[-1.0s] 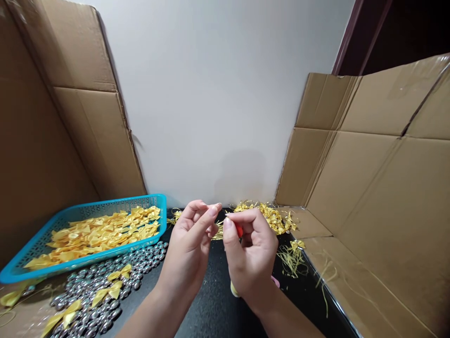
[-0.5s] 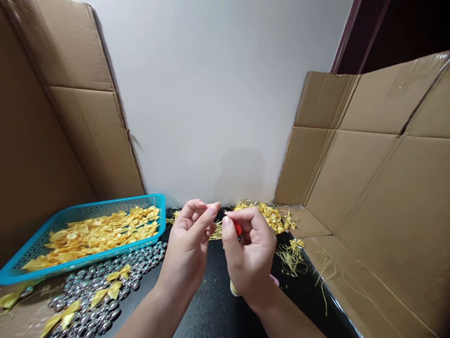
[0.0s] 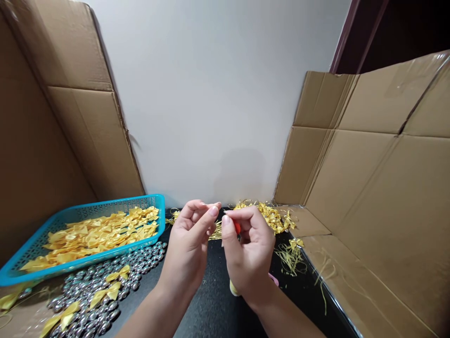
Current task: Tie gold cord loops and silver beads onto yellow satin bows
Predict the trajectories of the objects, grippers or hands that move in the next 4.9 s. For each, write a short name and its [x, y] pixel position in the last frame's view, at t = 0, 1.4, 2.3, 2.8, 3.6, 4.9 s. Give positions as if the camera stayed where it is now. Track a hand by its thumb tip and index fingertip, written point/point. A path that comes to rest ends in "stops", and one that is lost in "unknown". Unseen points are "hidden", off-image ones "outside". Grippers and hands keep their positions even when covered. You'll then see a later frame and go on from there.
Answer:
red needle threader: [236, 226] [235, 213] [231, 211] [245, 211] [235, 208] [241, 211]
sewing needle: [217, 206] [222, 208] [223, 215] [220, 210] [212, 205] [221, 210]
left hand: [218, 208]/[204, 208] [222, 212]/[207, 213] [226, 222]/[221, 218] [222, 216]/[219, 212] [214, 210]/[211, 210] [222, 215]/[220, 215]
right hand: [223, 221]/[224, 224] [227, 213]/[226, 211] [226, 211]/[221, 218] [233, 209]/[232, 210] [234, 207]/[231, 209] [236, 211]/[233, 211]

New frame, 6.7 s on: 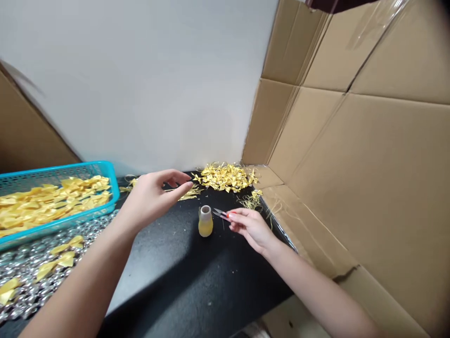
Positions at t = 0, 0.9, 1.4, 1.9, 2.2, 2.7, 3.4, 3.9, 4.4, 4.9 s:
yellow thread spool: [205, 222] [206, 219] [191, 200] [182, 183] [191, 186] [177, 184] [151, 171] [177, 197] [166, 197] [140, 164]
red needle threader: [230, 219] [225, 241] stops
sewing needle: [223, 224] [219, 250] stops
left hand: [193, 184]/[190, 186] [206, 225]/[211, 219] [197, 200]/[203, 196] [192, 182]/[191, 182] [200, 192]/[193, 188] [189, 185]/[187, 178] [156, 169]/[166, 170] [183, 209]/[188, 197] [164, 211]/[174, 201] [145, 168]/[155, 169]
right hand: [227, 216]/[228, 215] [223, 232]/[223, 225] [204, 186]/[203, 189] [207, 174]/[207, 179] [197, 188]/[192, 175] [222, 162]/[222, 170] [215, 176]/[219, 181] [224, 156]/[230, 169] [239, 152]/[247, 165] [243, 178]/[246, 189]

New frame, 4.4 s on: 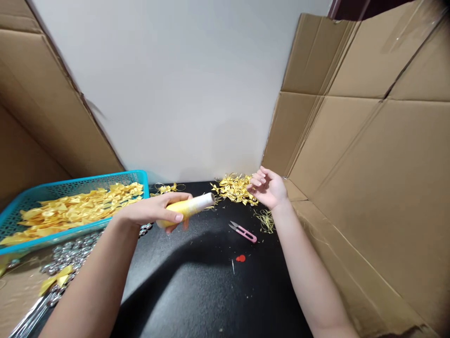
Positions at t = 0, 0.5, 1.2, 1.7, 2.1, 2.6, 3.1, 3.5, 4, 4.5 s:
yellow thread spool: [186, 208] [168, 177] [194, 199] [187, 199] [186, 203] [195, 249] [198, 250] [197, 252] [178, 262] [170, 249]
left hand: [184, 221]/[193, 211] [171, 179]/[179, 179] [197, 207]/[193, 204] [192, 205]/[193, 206] [187, 203]/[194, 213] [197, 262]/[196, 252] [200, 262]/[196, 249] [197, 263]/[201, 247] [178, 254]/[186, 248] [167, 233]/[178, 230]
right hand: [257, 165]/[265, 178] [260, 195]/[264, 206] [242, 172]/[251, 151] [246, 172]/[243, 168] [216, 196]/[223, 205] [240, 197]/[242, 202] [239, 204]/[264, 210] [224, 195]/[247, 205] [226, 189]/[218, 184] [235, 179]/[233, 178]

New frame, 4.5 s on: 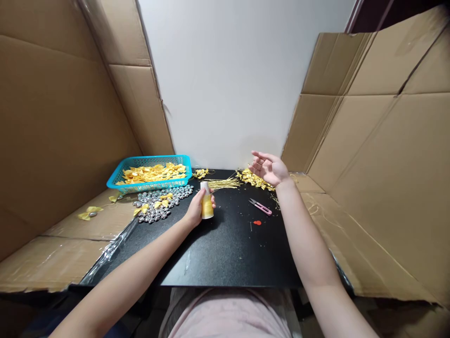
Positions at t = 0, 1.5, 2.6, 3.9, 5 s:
yellow thread spool: [207, 201] [217, 196] [211, 193] [201, 191] [190, 197]
left hand: [207, 188]/[212, 192] [223, 206]/[220, 198] [214, 197]/[215, 193] [197, 187]/[208, 195] [190, 190]/[197, 197]
right hand: [257, 155]/[256, 153] [267, 161]/[268, 164] [260, 164]/[261, 168] [309, 143]/[310, 146] [343, 136]/[345, 151]

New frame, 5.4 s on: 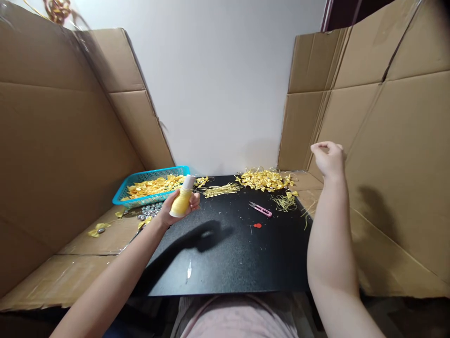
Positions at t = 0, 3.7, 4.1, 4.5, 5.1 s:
yellow thread spool: [183, 197] [135, 140] [135, 143] [179, 165] [204, 175]
left hand: [179, 190]/[187, 204] [132, 137]/[143, 138] [134, 134]/[145, 141] [179, 159]/[185, 165] [207, 170]/[207, 181]
right hand: [310, 142]/[315, 146] [267, 147]/[270, 151] [278, 162]/[280, 163] [282, 189]/[281, 184] [200, 189]/[207, 194]

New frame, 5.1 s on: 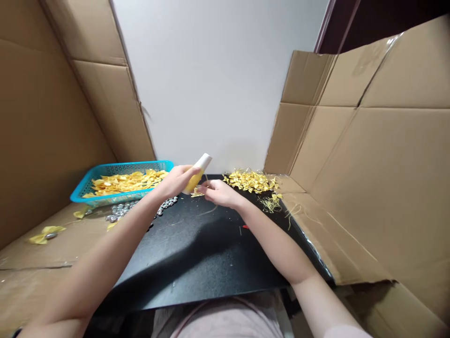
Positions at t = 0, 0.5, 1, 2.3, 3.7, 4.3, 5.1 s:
yellow thread spool: [197, 174] [159, 171] [172, 175] [143, 148] [187, 165] [188, 169] [124, 149]
left hand: [202, 169]/[199, 179] [164, 166]/[166, 177] [179, 171]/[175, 182] [148, 144]/[146, 157] [191, 171]/[184, 175] [194, 167]/[191, 176] [133, 143]/[134, 143]
right hand: [193, 189]/[199, 194] [231, 202]/[233, 208] [177, 180]/[182, 180] [273, 154]/[275, 155] [221, 167]/[221, 173] [192, 177]/[194, 178] [256, 152]/[261, 159]

